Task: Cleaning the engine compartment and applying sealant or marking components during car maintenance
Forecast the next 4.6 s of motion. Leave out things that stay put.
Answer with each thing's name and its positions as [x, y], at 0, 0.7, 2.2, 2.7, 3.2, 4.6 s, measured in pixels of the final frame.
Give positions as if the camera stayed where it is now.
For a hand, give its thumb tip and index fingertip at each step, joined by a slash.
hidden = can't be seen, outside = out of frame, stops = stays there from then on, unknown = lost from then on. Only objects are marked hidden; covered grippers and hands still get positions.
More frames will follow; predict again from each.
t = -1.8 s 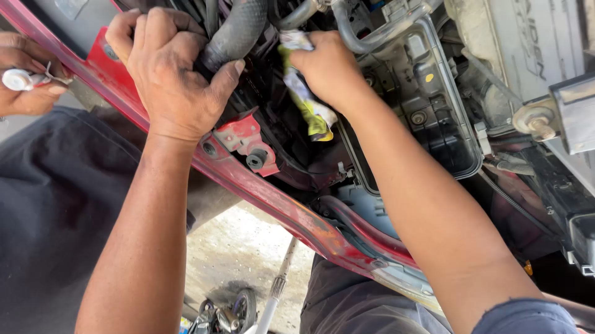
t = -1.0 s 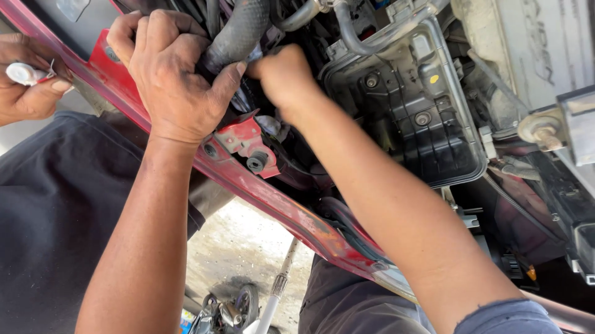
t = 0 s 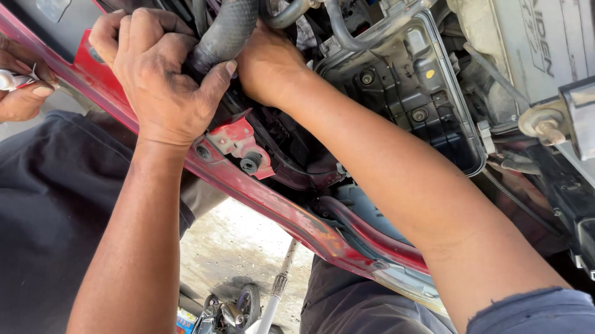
yellow-green and white cleaning rag: [286, 56] [295, 43] [257, 83] [254, 80] [260, 89] [252, 80]
left hand: [236, 60]/[197, 54] [234, 66]/[195, 54] [229, 60]/[187, 59] [231, 59]/[187, 56] [223, 61]/[184, 57] [228, 61]/[181, 64]
right hand: [236, 62]/[234, 38] [263, 97]/[254, 72] [251, 76]/[251, 38] [247, 50]/[248, 39] [243, 45]/[241, 41] [254, 72]/[247, 43]

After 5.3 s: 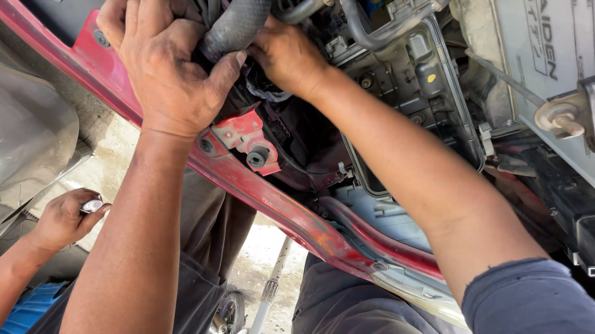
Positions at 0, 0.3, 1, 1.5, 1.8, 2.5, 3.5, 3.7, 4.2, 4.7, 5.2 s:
yellow-green and white cleaning rag: [264, 82] [269, 85] [270, 84] [260, 75] [261, 71] [260, 67] [257, 75] [257, 74] [258, 78] [259, 71] [259, 79]
left hand: [251, 49]/[204, 47] [246, 53]/[203, 52] [248, 51]/[201, 52] [247, 51]/[192, 61] [247, 52]/[194, 59] [246, 52]/[192, 61] [236, 53]/[199, 37] [240, 53]/[199, 35] [238, 47]/[202, 30] [242, 49]/[193, 50] [244, 49]/[196, 45]
right hand: [247, 51]/[235, 36] [246, 49]/[242, 43] [241, 39]/[247, 26] [250, 57]/[235, 53] [275, 58]/[248, 40] [265, 58]/[257, 38] [240, 47]/[239, 40] [242, 46]/[240, 43] [244, 47]/[247, 50] [248, 41]/[242, 33] [240, 46]/[236, 40]

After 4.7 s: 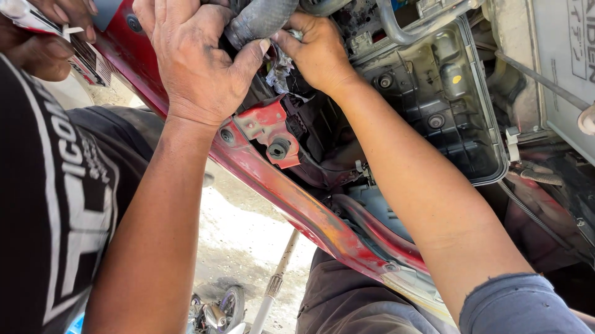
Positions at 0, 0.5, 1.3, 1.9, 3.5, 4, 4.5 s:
yellow-green and white cleaning rag: [281, 65] [281, 73] [290, 57] [284, 59] [364, 116] [348, 128] [290, 93]
right hand: [272, 34]/[267, 25] [264, 39]/[261, 33] [300, 62]/[295, 28] [280, 39]/[287, 26] [359, 97]/[356, 93] [347, 105]/[325, 109] [273, 69]/[292, 27]

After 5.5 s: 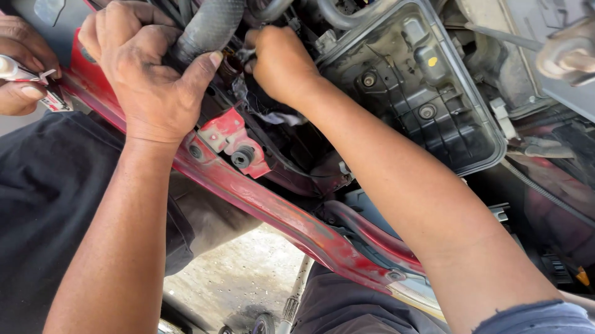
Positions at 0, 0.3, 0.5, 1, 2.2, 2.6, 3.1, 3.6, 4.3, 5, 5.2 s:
yellow-green and white cleaning rag: [257, 93] [255, 78] [256, 83] [260, 91] [248, 63] [249, 67] [246, 65] [244, 64] [258, 79] [253, 84] [255, 77]
left hand: [224, 51]/[184, 49] [220, 50]/[178, 48] [222, 50]/[178, 46] [214, 50]/[175, 48] [218, 46]/[180, 44] [221, 47]/[184, 39] [220, 49]/[183, 41] [211, 43]/[178, 45] [213, 58]/[170, 40] [216, 47]/[178, 40] [226, 48]/[185, 40]
right hand: [250, 68]/[249, 57] [249, 64]/[256, 29] [253, 63]/[253, 37] [227, 44]/[242, 43] [241, 76]/[264, 33] [255, 77]/[257, 43] [241, 85]/[259, 33] [238, 89]/[252, 61] [260, 98]/[263, 94] [260, 99]/[259, 99] [271, 97]/[271, 90]

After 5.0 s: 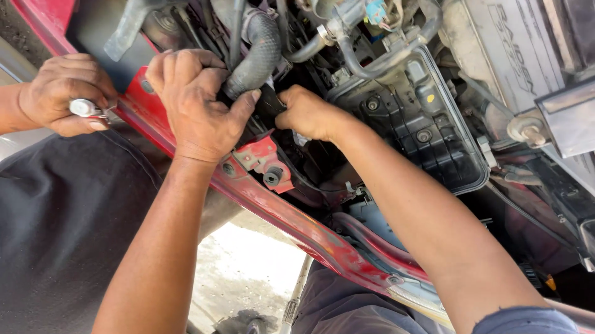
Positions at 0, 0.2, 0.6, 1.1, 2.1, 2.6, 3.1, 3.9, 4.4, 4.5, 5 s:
yellow-green and white cleaning rag: [275, 109] [285, 105] [320, 79] [299, 88] [299, 88] [336, 133] [306, 80] [303, 82] [308, 90] [329, 142] [321, 60]
left hand: [261, 89]/[229, 81] [268, 90]/[234, 82] [269, 90]/[234, 84] [273, 92]/[237, 84] [270, 92]/[239, 81] [273, 94]/[242, 86] [270, 94]/[238, 83] [271, 92]/[239, 83] [270, 93]/[241, 82] stops
right hand: [281, 123]/[280, 122] [292, 122]/[292, 116] [309, 89]/[323, 57] [276, 127]/[266, 103] [283, 127]/[265, 112] [294, 94]/[299, 104] [272, 114]/[277, 107] [262, 118]/[264, 120] [276, 121]/[277, 125] [292, 85]/[293, 94] [293, 83]/[291, 77]

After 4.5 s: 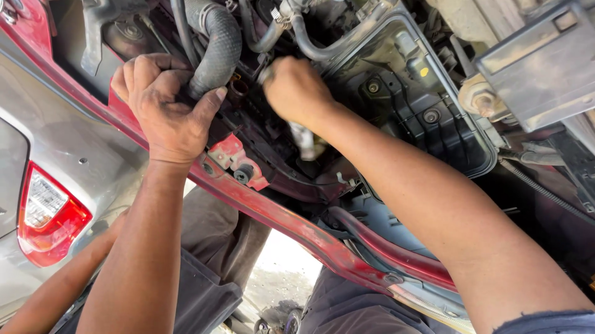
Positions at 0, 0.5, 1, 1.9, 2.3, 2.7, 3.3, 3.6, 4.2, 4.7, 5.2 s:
yellow-green and white cleaning rag: [302, 135] [283, 49] [275, 44] [271, 46] [273, 82] [271, 81] [379, 165] [402, 113] [397, 130] stops
left hand: [227, 91]/[199, 83] [224, 92]/[195, 84] [218, 86]/[191, 79] [218, 86]/[189, 81] [219, 87]/[189, 83] [217, 85]/[189, 82] [208, 86]/[183, 88] [196, 89]/[177, 83] [200, 89]/[171, 86] [199, 89]/[172, 87] [216, 100]/[179, 87]
right hand: [269, 78]/[273, 87] [270, 76]/[271, 70] [229, 89]/[220, 64] [274, 82]/[242, 64] [263, 124]/[245, 108] [259, 131]/[236, 111] [321, 153]/[317, 142] [353, 152]/[352, 145] [245, 77]/[240, 80] [256, 80]/[249, 79] [271, 70]/[266, 67]

